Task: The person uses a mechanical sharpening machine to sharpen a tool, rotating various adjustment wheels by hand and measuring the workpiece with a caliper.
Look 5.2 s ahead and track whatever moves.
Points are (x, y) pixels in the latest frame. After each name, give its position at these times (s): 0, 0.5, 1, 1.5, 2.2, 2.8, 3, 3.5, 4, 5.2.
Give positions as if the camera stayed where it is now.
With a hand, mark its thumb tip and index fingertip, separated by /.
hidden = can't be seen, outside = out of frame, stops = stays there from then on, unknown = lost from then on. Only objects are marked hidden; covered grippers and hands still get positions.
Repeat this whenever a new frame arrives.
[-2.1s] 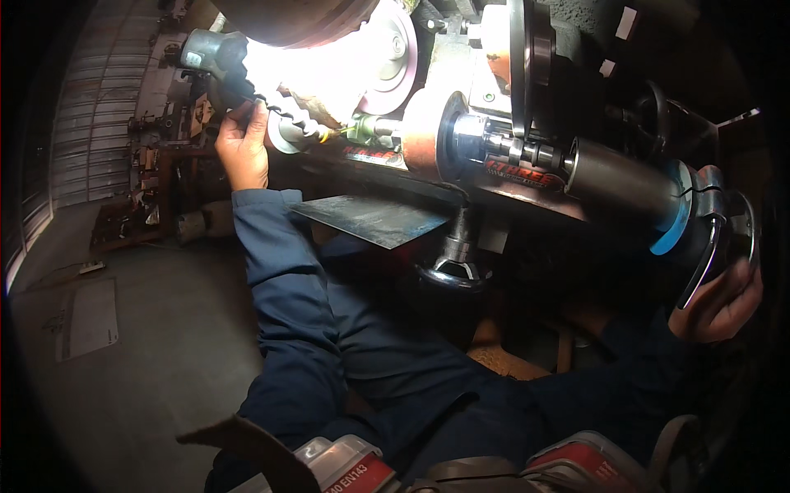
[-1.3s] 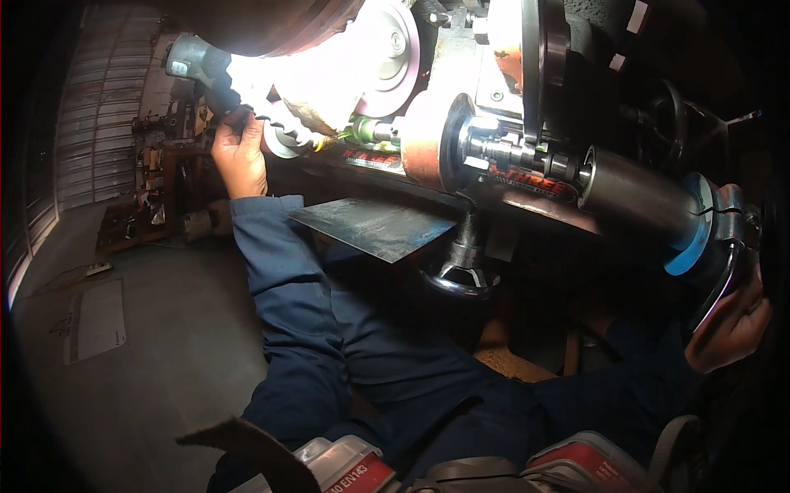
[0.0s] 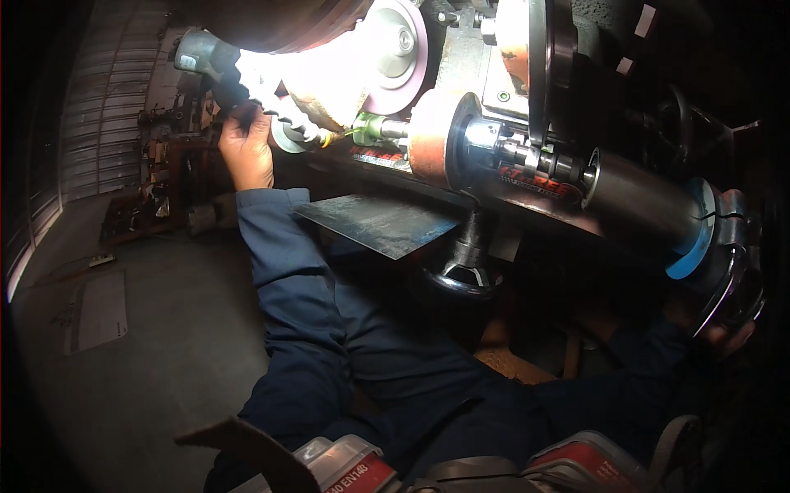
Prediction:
large chrome spindle handwheel: (748, 286) (754, 253) (752, 249) (758, 267) (755, 241) (749, 243) (749, 249) (752, 251) (735, 244) (737, 331)

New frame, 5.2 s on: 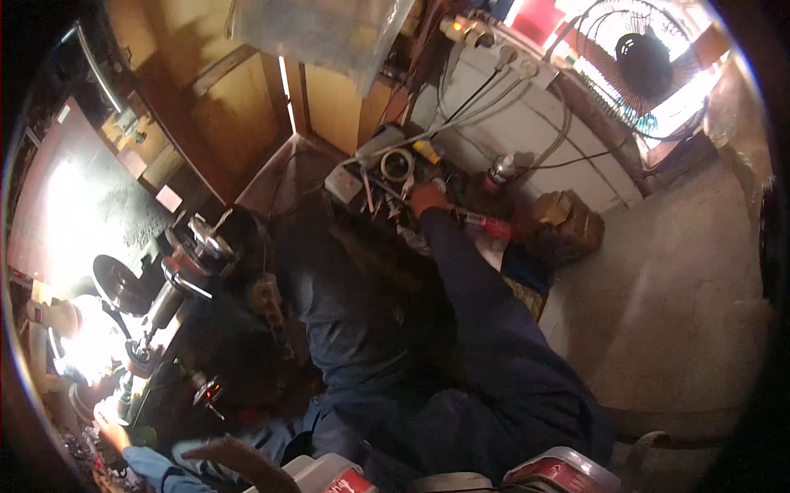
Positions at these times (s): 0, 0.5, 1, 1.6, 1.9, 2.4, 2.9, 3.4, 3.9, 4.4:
steel vernier caliper: hidden hidden (384, 105) (267, 216) (132, 291) (133, 383) (139, 387) (147, 383) (147, 380) (142, 340)
right hand: (418, 196)/(421, 194) (418, 196)/(423, 187) (383, 136)/(391, 136) (278, 260)/(281, 225) (154, 326)/(143, 290) (152, 414)/(145, 389) (156, 406)/(160, 416) (159, 394)/(173, 418) (161, 393)/(175, 417) (159, 369)/(180, 379)

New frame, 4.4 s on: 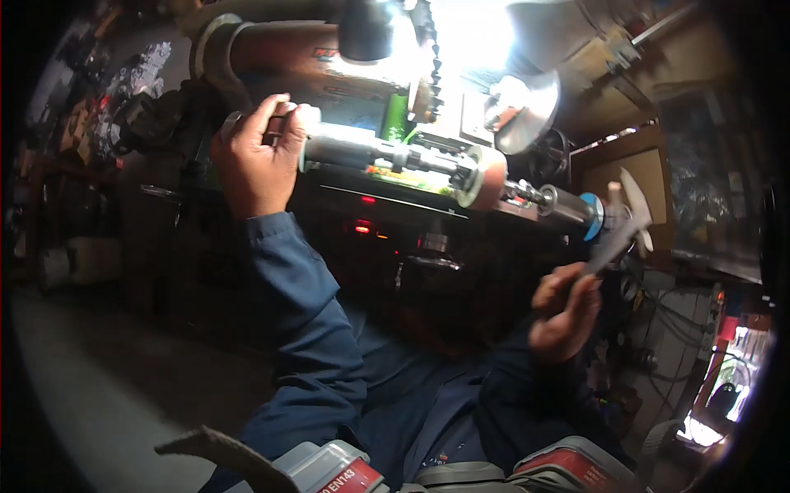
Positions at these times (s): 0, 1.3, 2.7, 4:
large chrome spindle handwheel: (623, 232) (623, 232) (616, 200) (624, 224)
left hand: (302, 110)/(287, 101) (270, 88)/(263, 94) (253, 90)/(251, 84) (461, 266)/(430, 235)
right hand: (600, 281)/(563, 288) (609, 329)/(612, 325) (630, 206)/(629, 190) (627, 225)/(637, 218)

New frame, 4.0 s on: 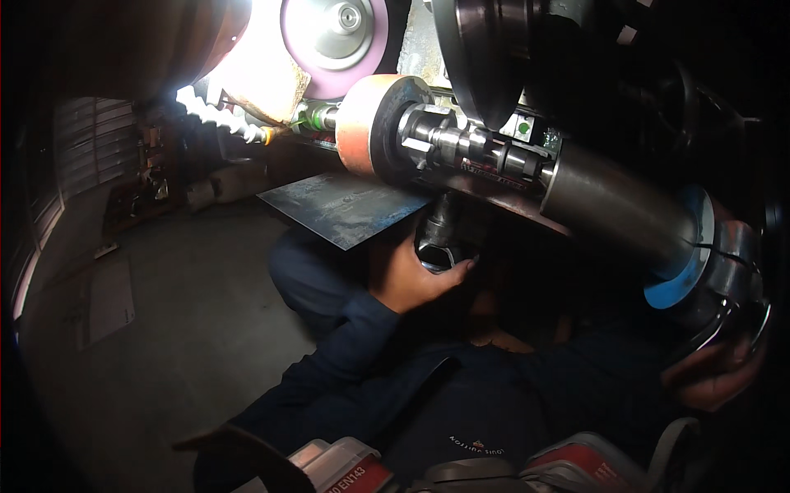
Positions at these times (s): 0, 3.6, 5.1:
large chrome spindle handwheel: (746, 330) (750, 286) (754, 278)
left hand: (473, 269)/(450, 215) (233, 105)/(234, 91) (235, 89)/(236, 88)

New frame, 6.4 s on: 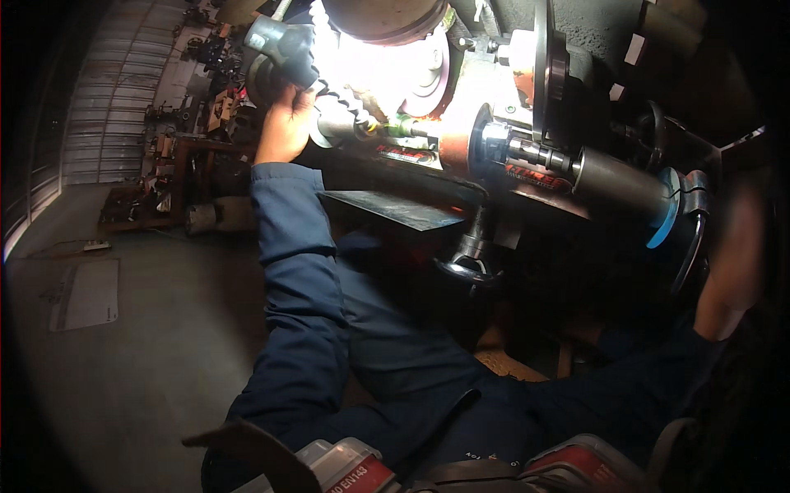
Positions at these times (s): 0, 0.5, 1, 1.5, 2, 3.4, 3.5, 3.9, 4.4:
large chrome spindle handwheel: (731, 216) (733, 213) (734, 210) (726, 228) (730, 227) hidden hidden (752, 252) (733, 229)
left hand: (308, 92)/(309, 89) (311, 88)/(310, 75) (317, 86)/(318, 80) (319, 85)/(317, 83) (313, 96)/(304, 90) (305, 99)/(298, 101) stops
right hand: (739, 215)/(740, 194) (743, 217)/(740, 193) (737, 180)/(733, 174) (738, 230)/(746, 215) (741, 239)/(754, 214) unknown

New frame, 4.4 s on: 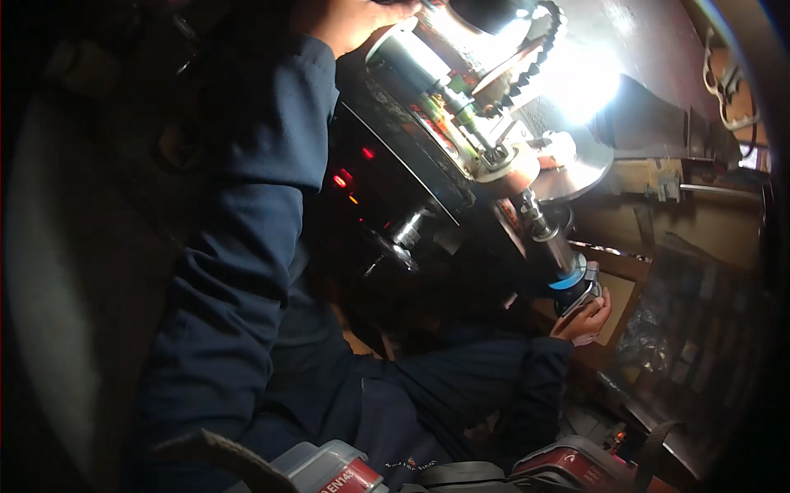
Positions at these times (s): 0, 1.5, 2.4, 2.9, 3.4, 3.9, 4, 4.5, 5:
large chrome spindle handwheel: (585, 302) (586, 299) (583, 303) (584, 302) (583, 298) (572, 313) (573, 310) (575, 312) (581, 312)
left hand: (425, 11)/outside (393, 3)/outside (400, 5)/outside (395, 6)/outside (400, 7)/outside (409, 12)/(398, 4) (407, 9)/(396, 1) (412, 14)/(404, 5) (414, 12)/(404, 1)
right hand: (602, 301)/(603, 294) (598, 300)/(602, 288) (571, 319)/(584, 317) (578, 321)/(590, 317) (598, 291)/(598, 281) (591, 278)/(583, 276) (581, 271)/(574, 275) (566, 278)/(566, 285) (586, 271)/(577, 278)

